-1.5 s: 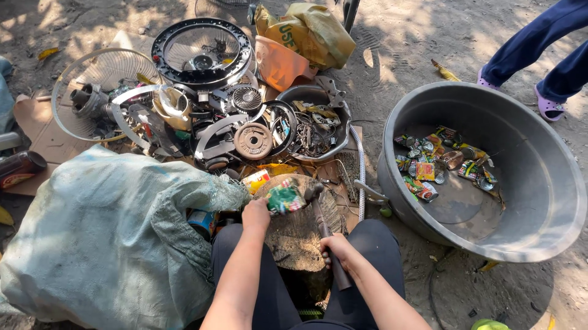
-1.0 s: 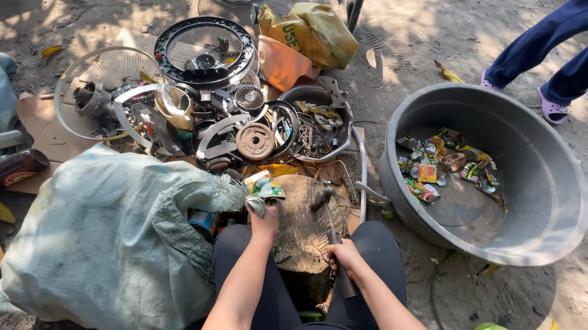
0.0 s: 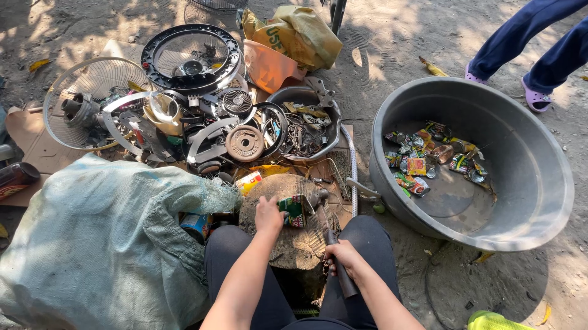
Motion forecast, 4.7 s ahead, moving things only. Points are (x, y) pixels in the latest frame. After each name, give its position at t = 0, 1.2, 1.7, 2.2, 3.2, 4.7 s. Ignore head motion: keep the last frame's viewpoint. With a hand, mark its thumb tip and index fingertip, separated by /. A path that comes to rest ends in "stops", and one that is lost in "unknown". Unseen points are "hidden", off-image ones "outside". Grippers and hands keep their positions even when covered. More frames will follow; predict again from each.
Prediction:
hammer with dark handle: (331, 240) (320, 216) (309, 230) (318, 239) (318, 230) (321, 228)
left hand: (283, 213)/(276, 199) (270, 213)/(270, 211) (268, 213)/(268, 213) (269, 211)/(268, 214) (267, 213)/(268, 213) (274, 210)/(274, 210)
right hand: (328, 255)/(329, 252) (319, 239)/(319, 236) (309, 250)/(310, 247) (319, 256)/(321, 255) (317, 249)/(318, 245) (316, 244)/(317, 243)

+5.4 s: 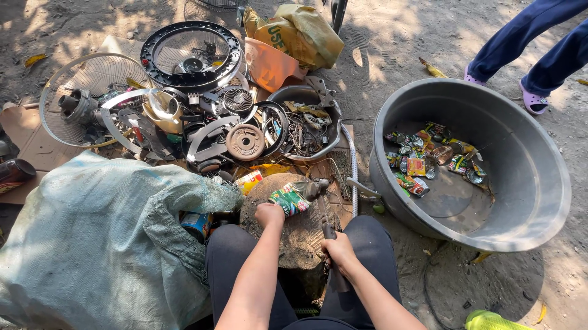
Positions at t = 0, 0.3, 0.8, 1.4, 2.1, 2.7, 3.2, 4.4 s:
hammer with dark handle: (328, 230) (332, 222) (319, 235) (332, 232) (336, 233) (337, 233) (334, 220) (315, 235)
left hand: (276, 205)/(275, 208) (276, 203)/(275, 207) (275, 203)/(274, 207) (276, 212)/(257, 186) (278, 221)/(276, 203) (269, 209)/(269, 214) (276, 212)/(273, 211) (277, 214)/(272, 214)

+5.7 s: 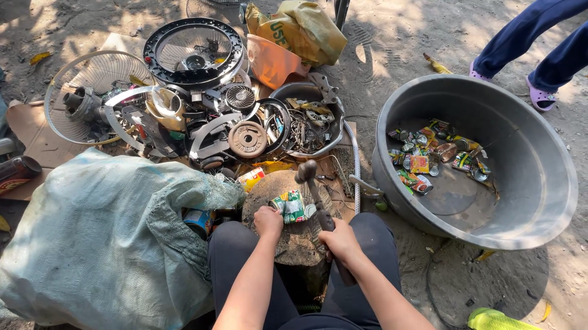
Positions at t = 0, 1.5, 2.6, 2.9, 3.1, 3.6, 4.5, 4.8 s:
hammer with dark handle: (324, 219) (326, 224) (321, 229) (325, 202) (312, 230) (333, 234) (321, 234) (332, 234)
right hand: (322, 240)/(323, 236) (321, 243)/(321, 241) (319, 248)/(320, 245) (318, 221)/(318, 217) (312, 245)/(311, 240) (330, 249)/(331, 246) (319, 250)/(322, 250) (329, 251)/(330, 248)

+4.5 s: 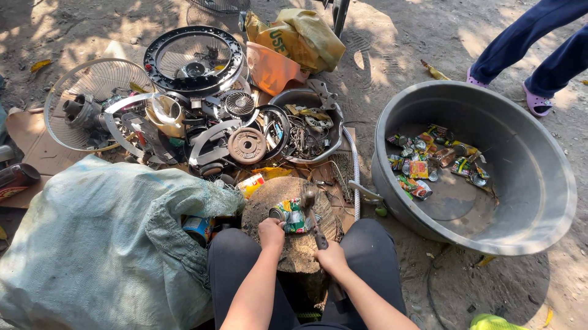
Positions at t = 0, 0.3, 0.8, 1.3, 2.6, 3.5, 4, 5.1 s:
crushed green tin can: (293, 215) (294, 214) (293, 215) (293, 217) (293, 202) (289, 208) (290, 204) (294, 210)
hammer with dark handle: (321, 239) (332, 240) (328, 210) (322, 237) (335, 231) (336, 231) (334, 235) (340, 216)
left hand: (281, 224)/(281, 226) (285, 224)/(282, 224) (284, 223)/(282, 224) (284, 223)/(281, 223) (279, 217)/(283, 195) (279, 217)/(275, 216) (275, 213)/(271, 212) (281, 217)/(277, 215)
right hand: (319, 256)/(322, 256) (329, 257)/(330, 253) (324, 232)/(324, 228) (321, 256)/(322, 252) (334, 249)/(335, 245) (335, 250)/(334, 249) (332, 252)/(332, 250) (334, 237)/(336, 233)

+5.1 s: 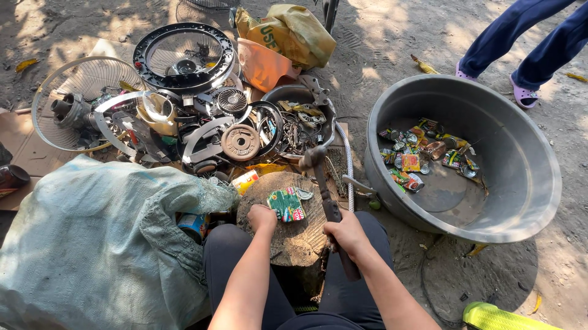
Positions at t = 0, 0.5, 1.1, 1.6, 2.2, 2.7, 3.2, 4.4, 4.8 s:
hammer with dark handle: (331, 209) (320, 227) (318, 228) (311, 222) (318, 231) (317, 211) (320, 226) (331, 228) (330, 229)
left hand: (273, 212)/(270, 210) (273, 212)/(270, 210) (273, 214)/(271, 212) (274, 215)/(272, 213) (273, 214)/(272, 216) (275, 215)/(272, 214) (274, 214)/(272, 217) (289, 216)/(262, 198) (288, 217)/(269, 203)
right hand: (326, 230)/(327, 226) (314, 244)/(315, 242) (315, 245)/(317, 243) (309, 238)/(308, 235) (318, 247)/(321, 248) (311, 228)/(312, 224) (316, 241)/(317, 242) (326, 246)/(327, 246) (323, 246)/(324, 247)

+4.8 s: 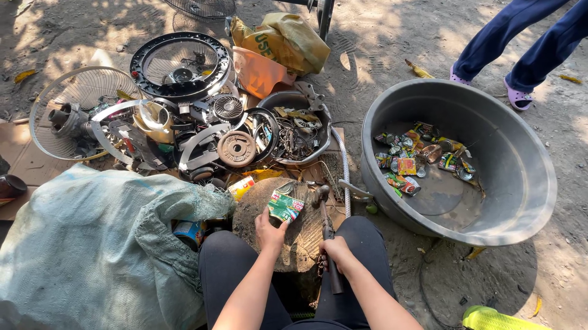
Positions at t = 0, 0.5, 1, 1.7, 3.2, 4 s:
hammer with dark handle: (328, 233) (326, 235) (316, 242) (320, 219) (312, 218) (321, 236)
right hand: (321, 250)/(323, 252) (323, 252)/(325, 252) (313, 261)/(314, 264) (318, 238)/(319, 236) (316, 241)/(316, 238) (318, 254)/(321, 252)

